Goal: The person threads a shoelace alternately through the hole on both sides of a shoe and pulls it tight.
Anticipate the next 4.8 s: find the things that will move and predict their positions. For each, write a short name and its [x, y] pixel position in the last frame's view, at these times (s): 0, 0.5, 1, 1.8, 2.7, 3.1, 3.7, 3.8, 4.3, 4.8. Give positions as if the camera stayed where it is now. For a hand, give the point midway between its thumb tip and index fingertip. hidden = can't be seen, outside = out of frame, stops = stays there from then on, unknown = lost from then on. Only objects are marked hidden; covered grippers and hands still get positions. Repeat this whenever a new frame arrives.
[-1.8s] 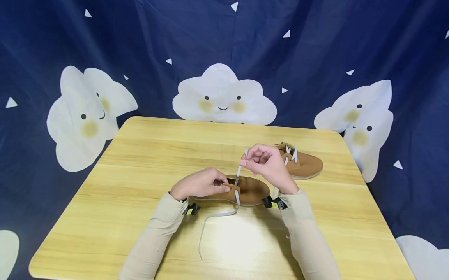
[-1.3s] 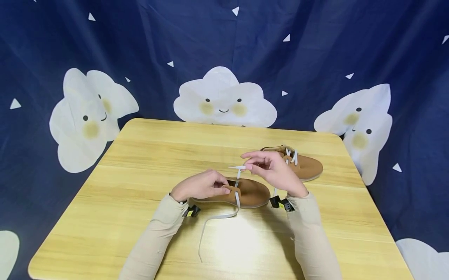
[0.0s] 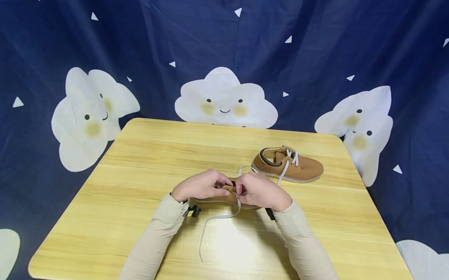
white shoelace: [239, 202] [239, 204] [239, 207] [238, 197] [238, 193] stops
left hand: [231, 193] [231, 196] [232, 198] [230, 177] [225, 160] [212, 146] [200, 162] [200, 169] [202, 167] [212, 164]
right hand: [238, 198] [236, 197] [236, 196] [253, 188] [251, 199] [251, 200] [251, 199] [251, 198] [250, 196] [237, 209]

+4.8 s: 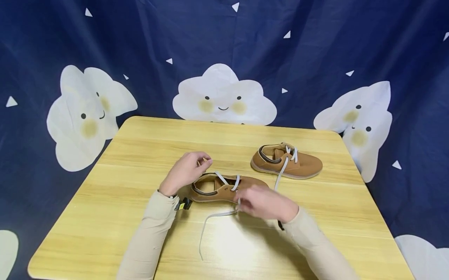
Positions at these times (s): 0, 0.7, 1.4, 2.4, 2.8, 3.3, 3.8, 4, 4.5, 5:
brown leather shoe: [225, 191] [225, 191] [229, 196] [229, 195] [230, 195] [230, 194] [229, 194] [228, 194] [231, 195] [237, 192]
white shoelace: [235, 189] [229, 198] [238, 176] [238, 177] [243, 180] [244, 183] [241, 184] stops
left hand: [211, 162] [226, 171] [237, 187] [235, 171] [235, 175] [226, 183] [225, 181] [225, 181] [223, 190] [235, 195]
right hand: [236, 207] [232, 204] [226, 140] [235, 174] [243, 163] [238, 161] [234, 166] [233, 168] [233, 173] [231, 173]

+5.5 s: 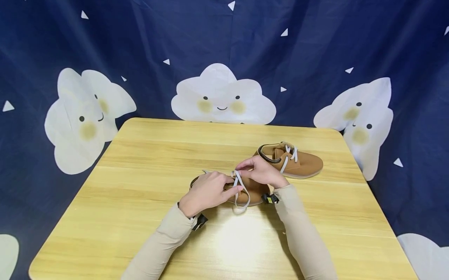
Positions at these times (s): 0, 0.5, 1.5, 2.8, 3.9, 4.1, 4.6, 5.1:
left hand: [233, 192] [229, 196] [221, 221] [213, 245] [206, 244] [206, 243] [223, 214] [235, 179]
right hand: [235, 173] [245, 188] [240, 185] [247, 191] [239, 187] [241, 186] [240, 184] [237, 185]

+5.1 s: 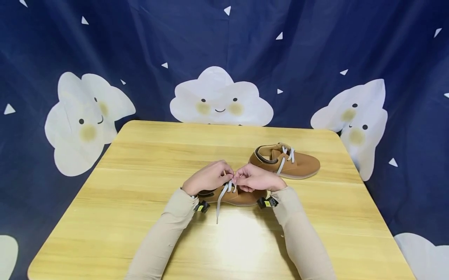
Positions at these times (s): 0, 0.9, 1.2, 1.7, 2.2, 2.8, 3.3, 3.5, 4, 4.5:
left hand: [232, 179] [230, 177] [226, 176] [219, 189] [215, 189] [217, 197] [220, 203] [220, 203] [218, 197] [225, 208]
right hand: [234, 185] [232, 181] [233, 180] [229, 178] [233, 178] [231, 178] [227, 177] [229, 171] [236, 174] [233, 177]

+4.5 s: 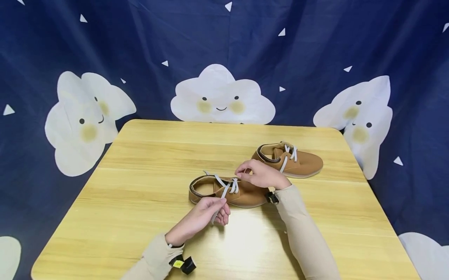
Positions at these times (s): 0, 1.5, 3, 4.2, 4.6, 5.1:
white shoelace: [227, 187] [222, 195] [230, 189] [230, 188] [230, 188] [227, 193]
left hand: [227, 208] [223, 219] [222, 198] [221, 206] [220, 215] [213, 241]
right hand: [235, 177] [216, 210] [227, 186] [226, 182] [239, 193] [238, 193]

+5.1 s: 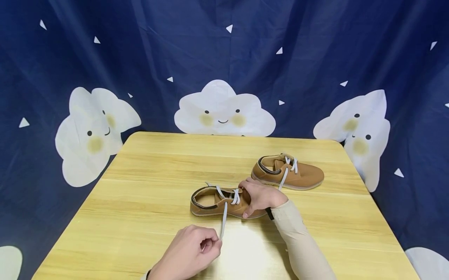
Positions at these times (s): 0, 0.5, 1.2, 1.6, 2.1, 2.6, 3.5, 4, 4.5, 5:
left hand: [214, 250] [196, 268] [204, 244] [227, 218] [227, 218] [224, 218] [215, 220] [198, 189] [202, 190] [224, 190]
right hand: [239, 203] [239, 203] [237, 196] [228, 196] [229, 199] [229, 199] [219, 189] [211, 183] [205, 171] [224, 144]

